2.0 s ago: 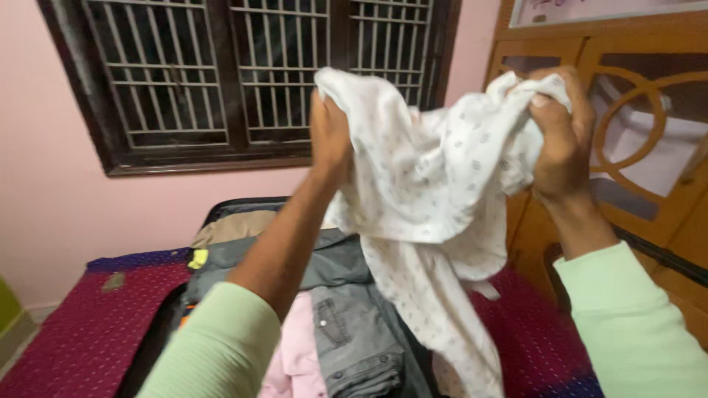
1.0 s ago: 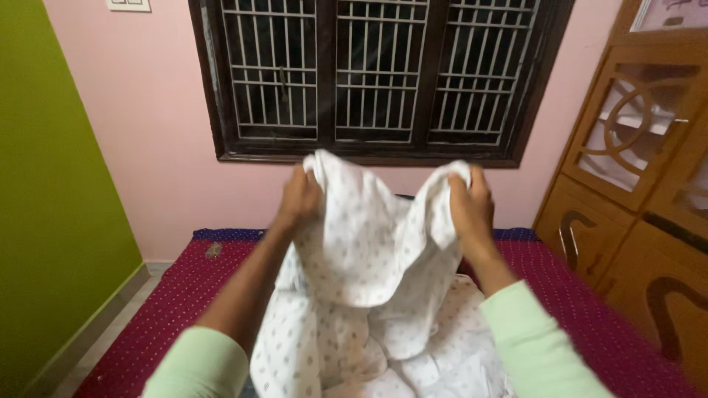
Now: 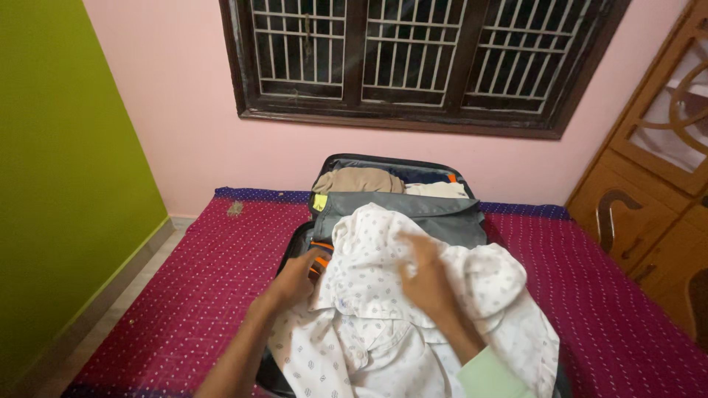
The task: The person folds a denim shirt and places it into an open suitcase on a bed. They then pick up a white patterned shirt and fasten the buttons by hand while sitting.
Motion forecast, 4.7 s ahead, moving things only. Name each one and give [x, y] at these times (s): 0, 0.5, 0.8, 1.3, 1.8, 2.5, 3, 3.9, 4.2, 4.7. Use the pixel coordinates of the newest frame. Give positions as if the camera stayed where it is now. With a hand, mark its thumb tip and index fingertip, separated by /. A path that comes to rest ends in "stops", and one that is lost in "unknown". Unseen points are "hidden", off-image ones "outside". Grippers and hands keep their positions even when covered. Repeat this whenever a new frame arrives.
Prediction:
white patterned shirt: [409, 310] [420, 317] [416, 329] [420, 322] [440, 312] [439, 318] [428, 326] [424, 319] [434, 297] [443, 245]
left hand: [308, 285]/[327, 259] [330, 296]/[337, 268] [361, 296]/[356, 260] [395, 289]/[388, 268] [362, 292]/[368, 266] [338, 269]/[340, 256] [359, 314]/[365, 292] [313, 244]/[315, 258] [315, 222]/[317, 217] [275, 115]/[272, 122]
right hand: [397, 271]/[396, 241] [352, 301]/[345, 287] [381, 267]/[373, 258] [437, 209]/[435, 220] [532, 169]/[526, 179] [544, 196]/[544, 205] [505, 217]/[509, 220] [518, 222]/[522, 205] [560, 168]/[573, 158] [629, 79]/[643, 80]

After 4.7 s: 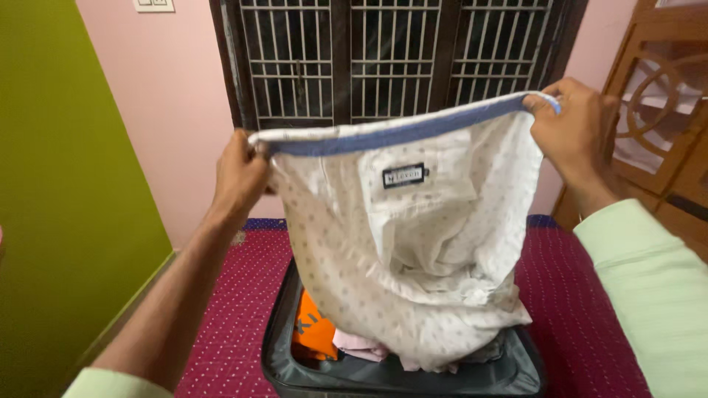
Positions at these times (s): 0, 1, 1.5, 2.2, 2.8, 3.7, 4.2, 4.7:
white patterned shirt: [407, 238] [399, 224] [395, 218] [395, 259] [401, 272] [388, 279] [385, 286] [382, 295]

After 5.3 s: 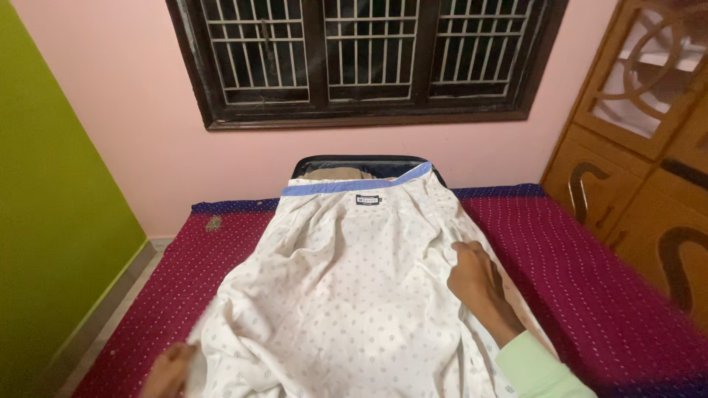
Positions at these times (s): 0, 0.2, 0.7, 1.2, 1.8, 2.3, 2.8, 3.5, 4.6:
white patterned shirt: [365, 293] [360, 296] [369, 292] [375, 294] [381, 298] [379, 308] [378, 312] [379, 314] [375, 329]
left hand: [200, 340]/[193, 344] [199, 299]/[187, 289] [334, 310]/[331, 293] [308, 306]/[301, 294] [361, 341]/[372, 316] [370, 379]/[373, 319] [357, 380]/[346, 357] [395, 393]/[391, 372] outside
right hand: [464, 268]/[455, 244] [435, 265]/[427, 243] [409, 318]/[399, 302] [442, 328]/[421, 315] [410, 350]/[398, 324] [407, 364]/[395, 321] [416, 375]/[412, 354] [422, 384]/[416, 356] outside/[416, 396]

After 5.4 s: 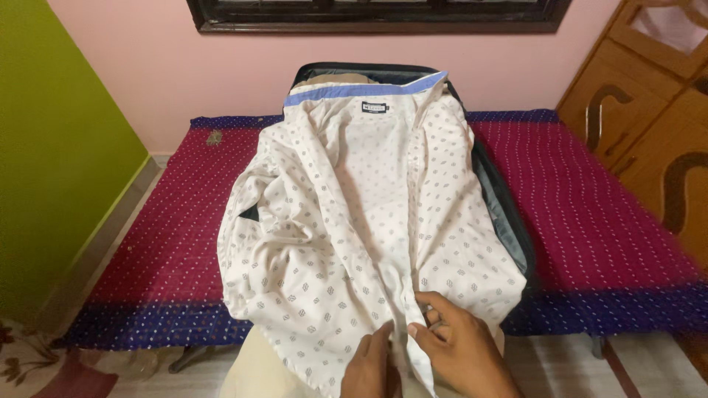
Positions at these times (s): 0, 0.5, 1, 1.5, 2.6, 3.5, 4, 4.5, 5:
white patterned shirt: [371, 221] [373, 222] [379, 222] [376, 208] [369, 212] stops
left hand: [391, 356]/[389, 320] [390, 303]/[385, 306] [399, 268]/[388, 265] [389, 249]/[385, 250] [382, 254]/[380, 257] [383, 252]/[379, 262] [382, 254]/[378, 259] [394, 291]/[389, 282] [384, 294]/[394, 291]
right hand: [409, 327]/[417, 297] [425, 307]/[427, 294] [417, 273]/[416, 265] [401, 256]/[403, 243] [391, 259]/[394, 252] [391, 265]/[395, 260] [397, 262]/[393, 264] [415, 276]/[413, 276] [396, 260]/[415, 255]

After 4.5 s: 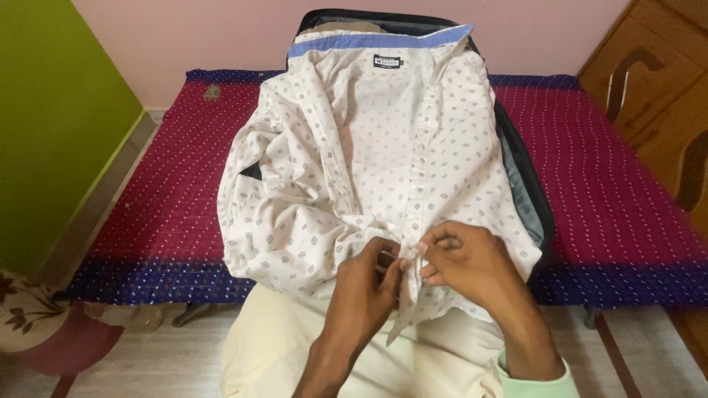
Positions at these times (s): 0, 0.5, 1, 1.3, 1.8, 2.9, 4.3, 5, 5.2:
left hand: [402, 261]/[397, 251] [391, 263]/[401, 260] [362, 231]/[379, 223] [391, 192]/[391, 188] [392, 170]/[384, 174] [393, 162]/[388, 158] [397, 181]/[395, 178] stops
right hand: [424, 246]/[422, 246] [404, 228]/[426, 224] [427, 237]/[421, 222] [424, 226]/[432, 232] [443, 202]/[436, 188] [395, 186]/[400, 175] [407, 188]/[408, 166] stops

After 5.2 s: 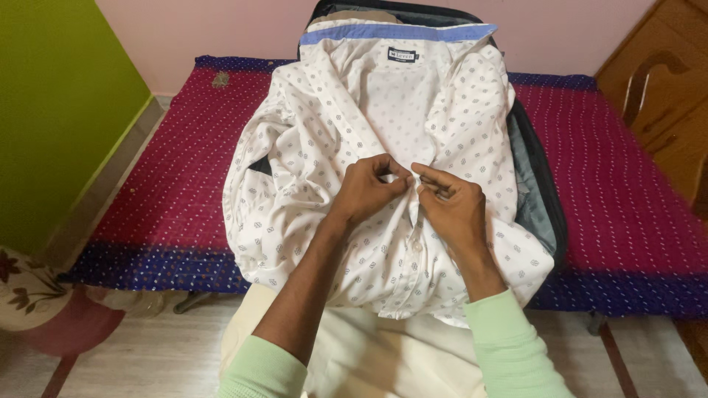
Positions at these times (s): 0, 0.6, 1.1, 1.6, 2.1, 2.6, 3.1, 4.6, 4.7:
left hand: [408, 181]/[403, 179] [410, 182]/[404, 179] [411, 180]/[408, 179] [411, 181]/[411, 179] [409, 190]/[421, 166] [413, 187]/[414, 177] [411, 190]/[411, 178] [412, 213]/[401, 215] [407, 213]/[398, 213]
right hand: [421, 189]/[417, 164] [422, 188]/[419, 166] [418, 190]/[424, 165] [417, 188]/[424, 170] [409, 195]/[421, 177] [416, 194]/[429, 181] [429, 189]/[432, 177] [423, 166]/[426, 167] [405, 175]/[422, 179]

